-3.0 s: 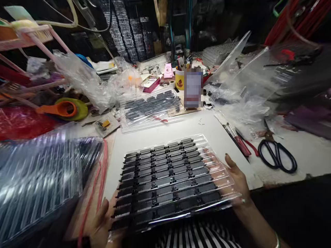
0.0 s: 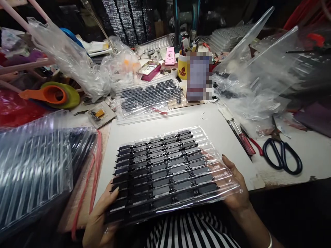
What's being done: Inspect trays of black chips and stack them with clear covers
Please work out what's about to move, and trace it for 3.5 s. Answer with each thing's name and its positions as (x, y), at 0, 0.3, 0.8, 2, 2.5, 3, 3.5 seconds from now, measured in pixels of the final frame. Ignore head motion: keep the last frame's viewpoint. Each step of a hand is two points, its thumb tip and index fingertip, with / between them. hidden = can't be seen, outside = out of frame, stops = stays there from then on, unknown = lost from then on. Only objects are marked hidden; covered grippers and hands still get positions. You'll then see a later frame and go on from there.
clear tray of black chips: (167, 172) (162, 169) (164, 167) (169, 163) (166, 158) (168, 157) (169, 157)
left hand: (120, 188)/(118, 172) (103, 193)/(107, 174) (113, 190)/(112, 170) (118, 188)/(119, 170) (118, 185)/(116, 167) (120, 188)/(117, 167) (123, 189)/(124, 169)
right hand: (218, 156)/(200, 149) (216, 156)/(202, 147) (217, 155)/(204, 146) (220, 155)/(206, 150) (222, 154)/(208, 148) (228, 153)/(210, 147) (237, 154)/(213, 146)

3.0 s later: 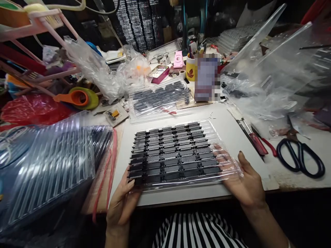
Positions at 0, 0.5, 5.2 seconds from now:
clear tray of black chips: (177, 153) (178, 153) (167, 154)
left hand: (134, 179)/(130, 160) (137, 179)/(137, 162) unknown
right hand: (237, 151)/(218, 145) (247, 152)/(221, 144) (230, 162)/(234, 165)

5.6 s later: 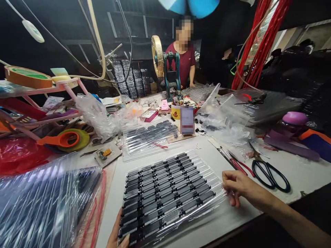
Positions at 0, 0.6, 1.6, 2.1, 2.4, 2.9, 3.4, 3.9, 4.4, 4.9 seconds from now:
clear tray of black chips: (169, 194) (171, 191) (173, 188) (175, 187) (172, 187) (169, 185) (169, 183) stops
left hand: (127, 224)/(123, 203) (128, 230)/(121, 208) (115, 235)/(118, 220) (117, 235)/(126, 219) (115, 234)/(124, 224) (116, 234)/(120, 212) (119, 234)/(128, 217) (119, 236)/(129, 223) (117, 237)/(128, 222) (115, 236)/(125, 229)
right hand: (221, 185)/(228, 187) (218, 175)/(206, 171) (222, 181)/(211, 176) (223, 182)/(210, 180) (222, 180)/(208, 178) (219, 182)/(206, 178) (220, 179)/(206, 177) (221, 181)/(208, 180) (221, 181)/(210, 182) (223, 182)/(212, 186)

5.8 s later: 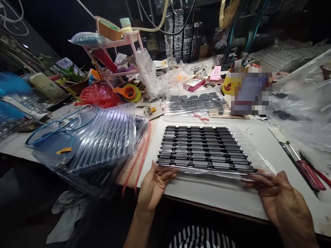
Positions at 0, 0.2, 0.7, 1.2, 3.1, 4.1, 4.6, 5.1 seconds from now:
clear tray of black chips: (205, 147) (204, 148) (203, 146) (202, 144) (196, 159) (206, 161) (218, 149) (201, 156)
left hand: (156, 163)/(166, 166) (157, 163)/(166, 166) (157, 162)/(166, 167) (153, 161)/(165, 160) (168, 186)/(160, 166) unknown
right hand: (277, 172)/(258, 171) (276, 170)/(259, 170) (277, 169)/(253, 170) (284, 158)/(254, 165) (229, 141)/(227, 136) (276, 188)/(255, 177) (255, 170)/(252, 154) (261, 171)/(250, 162)

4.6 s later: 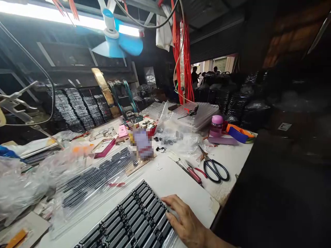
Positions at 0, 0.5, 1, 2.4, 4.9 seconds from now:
clear tray of black chips: (132, 227) outside outside outside outside
right hand: (170, 215)/(161, 200) (173, 211)/(167, 205) (173, 217)/(170, 213) (166, 198)/(161, 191) unknown

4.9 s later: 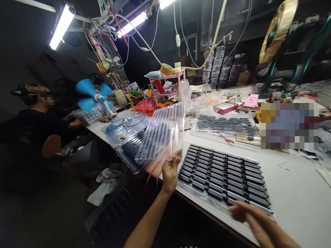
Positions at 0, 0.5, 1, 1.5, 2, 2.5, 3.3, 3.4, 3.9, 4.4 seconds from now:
clear ribbed plastic cover: (161, 134) (150, 133) (205, 174) (219, 176) (212, 172) (211, 170) (213, 168) (213, 169) (216, 173) (212, 173)
left hand: (180, 158)/(180, 159) (210, 172)/(206, 162) (160, 153)/(163, 150) (180, 156)/(181, 150) (185, 158)/(182, 150) (181, 157)/(180, 150) (178, 156)/(176, 150) (177, 155)/(175, 149) (177, 156)/(177, 151) (175, 160)/(178, 153)

